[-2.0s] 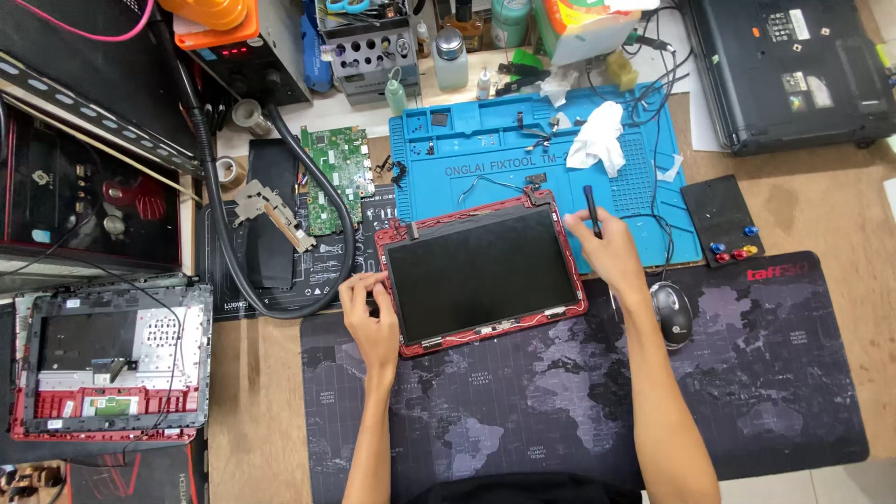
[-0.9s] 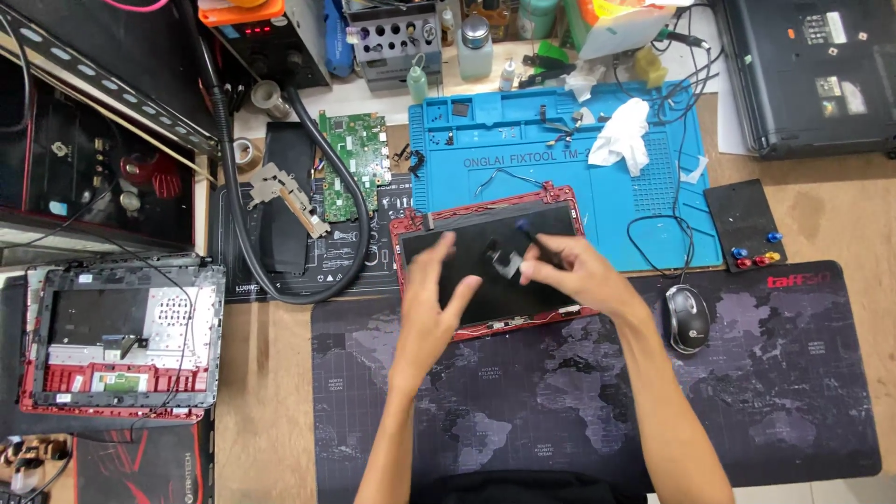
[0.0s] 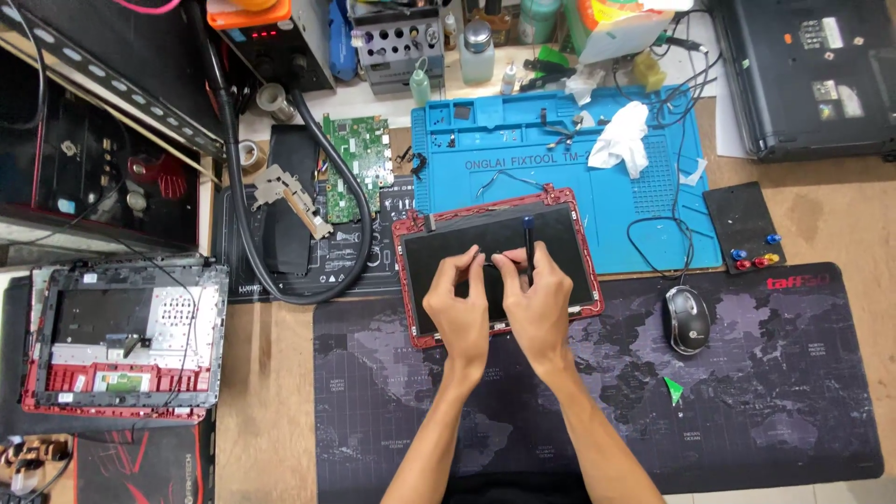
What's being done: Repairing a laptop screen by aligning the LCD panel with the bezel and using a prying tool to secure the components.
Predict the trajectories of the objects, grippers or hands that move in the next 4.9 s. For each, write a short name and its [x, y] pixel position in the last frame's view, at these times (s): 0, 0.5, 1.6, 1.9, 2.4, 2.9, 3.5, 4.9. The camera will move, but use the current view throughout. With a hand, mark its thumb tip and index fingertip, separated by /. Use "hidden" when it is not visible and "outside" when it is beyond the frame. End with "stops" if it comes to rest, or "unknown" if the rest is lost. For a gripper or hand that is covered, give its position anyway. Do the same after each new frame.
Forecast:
black-handled screwdriver: [529, 252] [567, 251] [609, 231] stops
small metal laptop hinge: [487, 260] [485, 270] [522, 283] [519, 279] [517, 286] [512, 286] [510, 286] [504, 283]
left hand: [479, 255]/[479, 253] [480, 262]/[481, 251] [540, 286]/[530, 276] [535, 283]/[530, 269] [539, 285]/[529, 282] [534, 283]/[524, 280] [531, 285]/[522, 282] [521, 278]/[511, 280]
right hand: [495, 255]/[506, 261] [534, 237]/[547, 234] [676, 331]/[690, 301] [669, 325]/[692, 296] [675, 327]/[684, 301] [676, 330]/[686, 301] [676, 331]/[690, 300] [661, 332]/[677, 304]

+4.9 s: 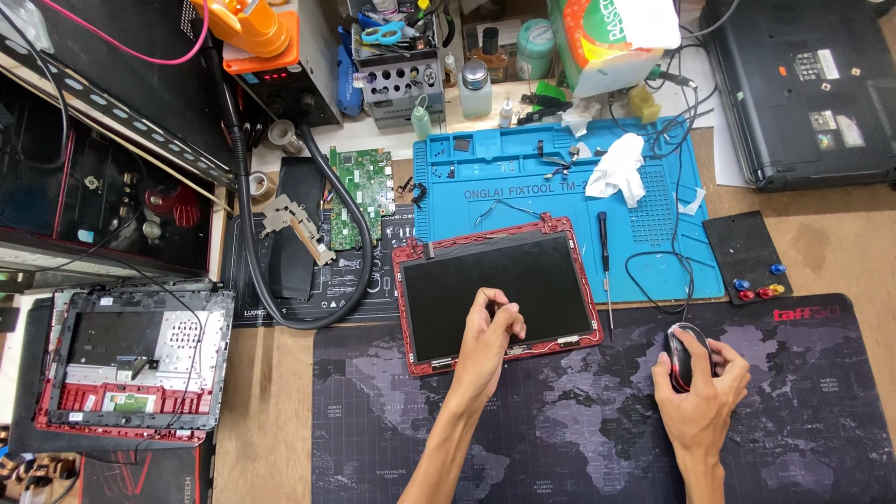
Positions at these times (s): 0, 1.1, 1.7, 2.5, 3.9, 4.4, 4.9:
small metal laptop hinge: [497, 311] [499, 312] [498, 310] [519, 320] [512, 267] [512, 262] [497, 261]
left hand: [514, 306]/[505, 308] [505, 306]/[509, 304] [512, 304]/[508, 301] [511, 299]/[524, 281] [468, 246]/[469, 232] [461, 259]/[475, 238] [483, 268]/[489, 245]
right hand: [662, 363]/[677, 334] [675, 363]/[693, 333] [670, 361]/[692, 332] [515, 339]/[520, 309] [509, 270]/[502, 260] [513, 267]/[507, 251] [511, 266]/[506, 249]

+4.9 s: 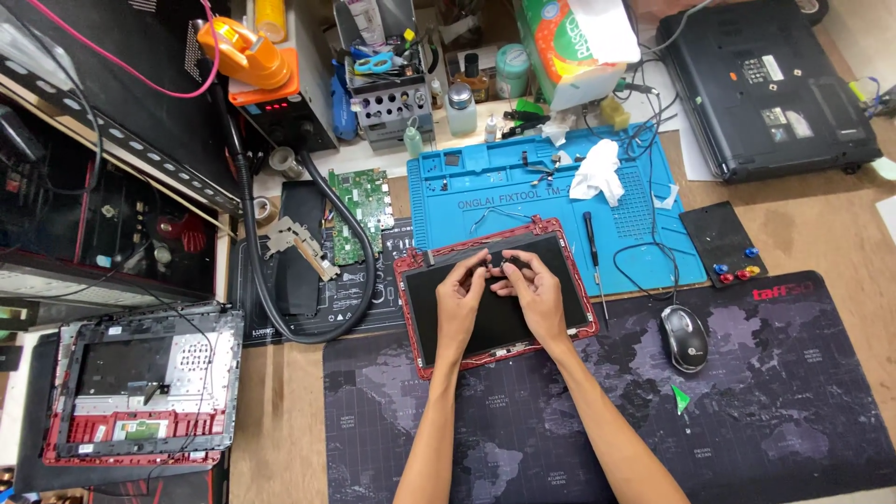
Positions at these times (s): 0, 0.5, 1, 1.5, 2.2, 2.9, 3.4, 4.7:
black-handled screwdriver: [594, 258] [594, 258] [594, 258] [594, 258] [594, 258] [594, 258] [594, 258] [614, 279]
small metal laptop hinge: [496, 263] [498, 266] [505, 269] [499, 272] [586, 166] [580, 154] stops
left hand: [483, 271]/[487, 248] [486, 272]/[493, 253] [494, 275]/[497, 264] [482, 268]/[488, 252] [414, 266]/[415, 251] [402, 268]/[407, 251] [387, 279]/[396, 262] [418, 288]/[420, 266]
right hand: [509, 267]/[503, 252] [510, 265]/[503, 252] [518, 264]/[504, 252] [497, 278]/[493, 256] [577, 162]/[583, 155] [554, 276]/[559, 258] [546, 283]/[550, 263] [606, 259]/[601, 281]

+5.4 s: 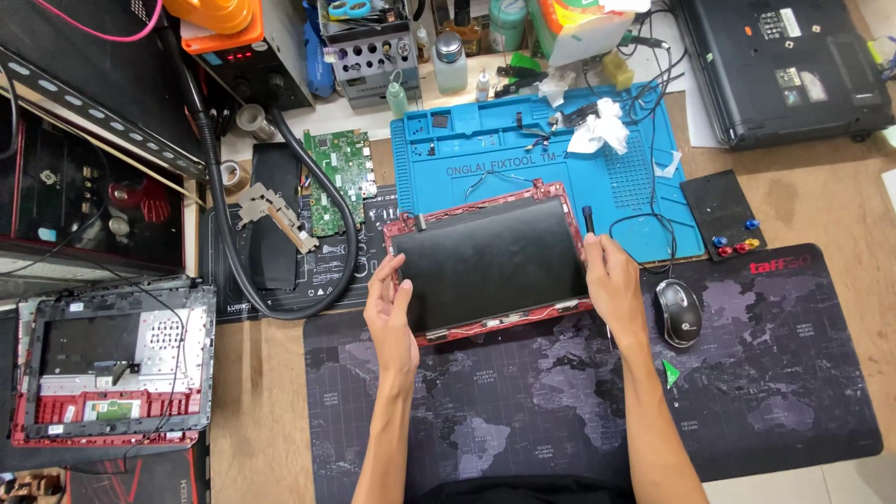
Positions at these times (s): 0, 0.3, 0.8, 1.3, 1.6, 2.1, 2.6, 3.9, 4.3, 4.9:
laptop LCD panel in red lid: [489, 263] [496, 265] [491, 280] [492, 285] [492, 285] [492, 285] [492, 285] [492, 284] [495, 283] [499, 280]
black-handled screwdriver: [594, 249] [580, 207] [535, 191] [581, 199] [566, 194] [438, 94] [311, 49] hidden hidden hidden
left hand: [408, 281]/[402, 257] [428, 323]/[420, 306] [466, 371]/[472, 365] [387, 306]/[403, 289] [416, 204]/[426, 187] [411, 192]/[424, 179] [413, 191]/[426, 184] [441, 200]/[439, 195] [431, 241]/[436, 231] [438, 254]/[448, 243]
right hand: [589, 242]/[584, 269] [576, 203]/[589, 232] [530, 190]/[541, 213] [587, 187]/[572, 189] [595, 182]/[609, 168] [454, 99]/[468, 77] [333, 71]/[330, 61] [553, 256]/[560, 244] [570, 254]/[573, 244] [582, 258]/[579, 250]

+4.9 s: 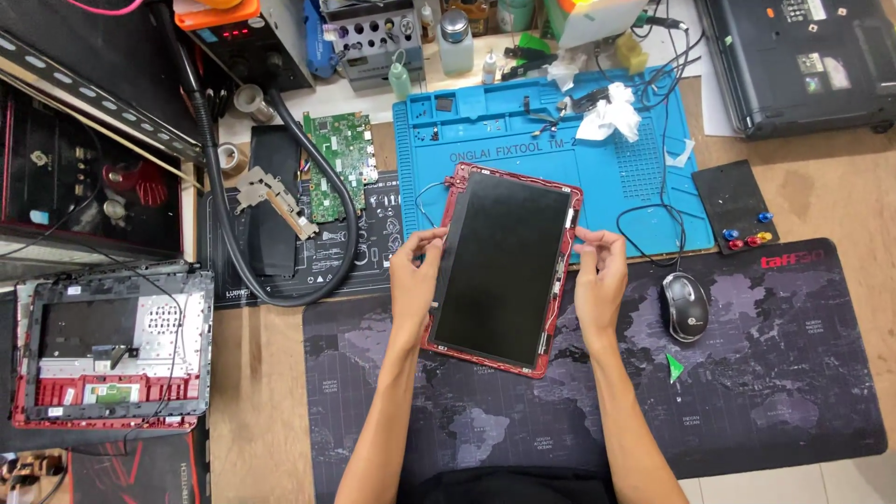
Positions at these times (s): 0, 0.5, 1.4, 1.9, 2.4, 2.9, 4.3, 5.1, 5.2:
laptop LCD panel in red lid: [503, 270] [501, 236] [502, 236] [501, 236] [502, 238] [502, 236] [502, 233] [508, 240] [520, 237]
left hand: [441, 243]/[451, 231] [441, 229]/[450, 215] [437, 222]/[452, 211] [435, 219]/[451, 209] [436, 221]/[453, 212] [436, 222]/[453, 214] [437, 225]/[452, 216] [444, 196]/[450, 179] [466, 180]/[475, 166]
right hand: [589, 249]/[586, 241] [579, 186]/[573, 175] [567, 191]/[563, 170] [552, 196]/[554, 176] [563, 184]/[564, 172] [568, 181]/[569, 171] [567, 191]/[567, 181] [578, 247]/[589, 219] [579, 265]/[590, 239]

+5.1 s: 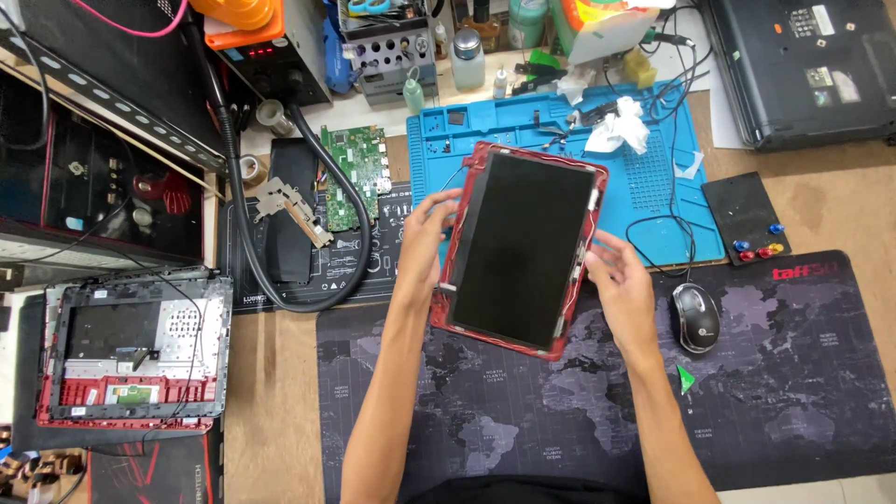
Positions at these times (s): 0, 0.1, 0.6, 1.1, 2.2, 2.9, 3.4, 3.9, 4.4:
black-handled screwdriver: hidden hidden hidden hidden [394, 54] [564, 114] [564, 99] [568, 95] [571, 95]
left hand: [457, 206]/[463, 189] [479, 190]/[488, 177] [561, 194]/[557, 201] [429, 201]/[442, 196] [418, 210]/[430, 202] [420, 177]/[431, 169] [415, 156]/[426, 144] [419, 157]/[430, 145] [422, 159]/[431, 149]
right hand: [588, 257]/[600, 230] [590, 275]/[601, 250] [563, 335]/[559, 324] [544, 309]/[532, 302] [420, 47]/[421, 34] [559, 79]/[547, 137] [552, 69]/[552, 128] [556, 66]/[554, 124] [559, 67]/[558, 124]

